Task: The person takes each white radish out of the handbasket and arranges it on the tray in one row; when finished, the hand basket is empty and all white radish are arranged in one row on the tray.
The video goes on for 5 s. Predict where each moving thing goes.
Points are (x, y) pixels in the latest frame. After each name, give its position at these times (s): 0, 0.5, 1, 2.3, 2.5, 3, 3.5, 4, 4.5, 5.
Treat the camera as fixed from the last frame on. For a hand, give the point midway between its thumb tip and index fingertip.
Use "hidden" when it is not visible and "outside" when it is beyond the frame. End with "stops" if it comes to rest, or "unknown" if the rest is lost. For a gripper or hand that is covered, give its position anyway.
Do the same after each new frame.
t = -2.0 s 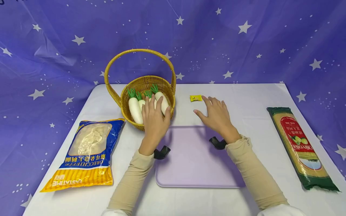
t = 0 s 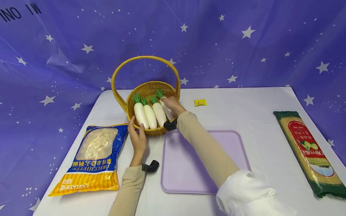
white radish with green top: (165, 107) (165, 104) (165, 107) (164, 111) (166, 129) (170, 166) (169, 164) (169, 166) stops
right hand: (163, 98) (167, 103) (162, 104) (165, 111) (167, 131) (169, 172) (165, 168) (168, 163) (169, 163) (177, 134)

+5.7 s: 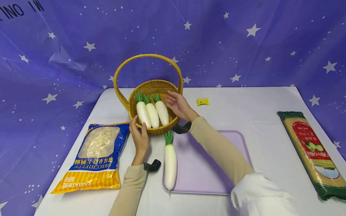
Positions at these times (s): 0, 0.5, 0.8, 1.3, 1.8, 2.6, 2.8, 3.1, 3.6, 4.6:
white radish with green top: (162, 113) (162, 112) (162, 112) (162, 113) (159, 111) (166, 113) (177, 125) (188, 150) (196, 168) (195, 168)
right hand: (167, 91) (163, 104) (163, 106) (157, 109) (154, 105) (166, 108) (176, 121) (185, 147) (190, 166) (194, 159)

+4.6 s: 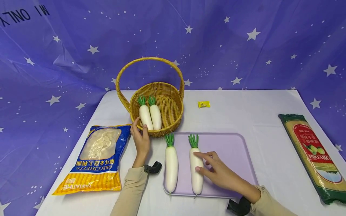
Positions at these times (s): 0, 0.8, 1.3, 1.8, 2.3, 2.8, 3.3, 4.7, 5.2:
white radish with green top: (155, 117) (155, 117) (155, 117) (155, 117) (156, 116) (156, 116) (154, 111) (220, 157) (223, 172)
right hand: (195, 161) (177, 112) (161, 94) (159, 109) (154, 113) (151, 116) (150, 108) (217, 158) (219, 173)

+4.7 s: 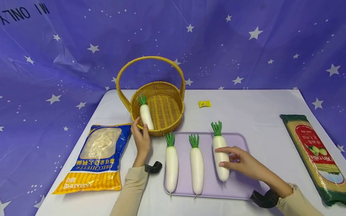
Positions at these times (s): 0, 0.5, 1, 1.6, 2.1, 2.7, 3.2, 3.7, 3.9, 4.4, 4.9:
white radish with green top: (221, 158) (224, 173) (223, 172) (219, 171) (218, 171) (220, 171) stops
right hand: (218, 159) (220, 173) (218, 172) (216, 171) (214, 163) (214, 164) (217, 163) (212, 137) (193, 124) (157, 98) (151, 106)

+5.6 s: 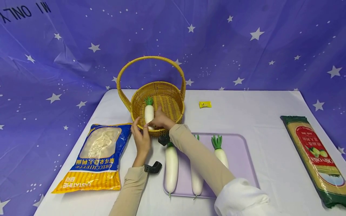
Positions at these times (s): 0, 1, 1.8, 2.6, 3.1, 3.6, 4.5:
white radish with green top: (222, 161) (222, 161) (222, 161) (222, 161) (222, 161) (222, 161) (224, 172)
white radish with green top: (149, 116) (151, 116) (153, 106) (185, 171) stops
right hand: (153, 113) (146, 117) (152, 104) (218, 142) (205, 153) (203, 156) (216, 161)

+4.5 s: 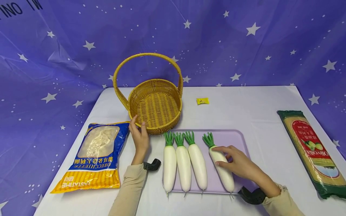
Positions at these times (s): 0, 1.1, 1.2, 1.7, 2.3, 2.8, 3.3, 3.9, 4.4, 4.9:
white radish with green top: (198, 166) (198, 166) (198, 166) (198, 166) (198, 166) (198, 165) (210, 161) (216, 164) stops
white radish with green top: (222, 168) (241, 164) (243, 165) (243, 164) (243, 161) stops
right hand: (214, 157) (235, 152) (237, 152) (237, 152) (200, 154) (193, 161) (205, 157) (212, 158) (206, 148) (180, 160)

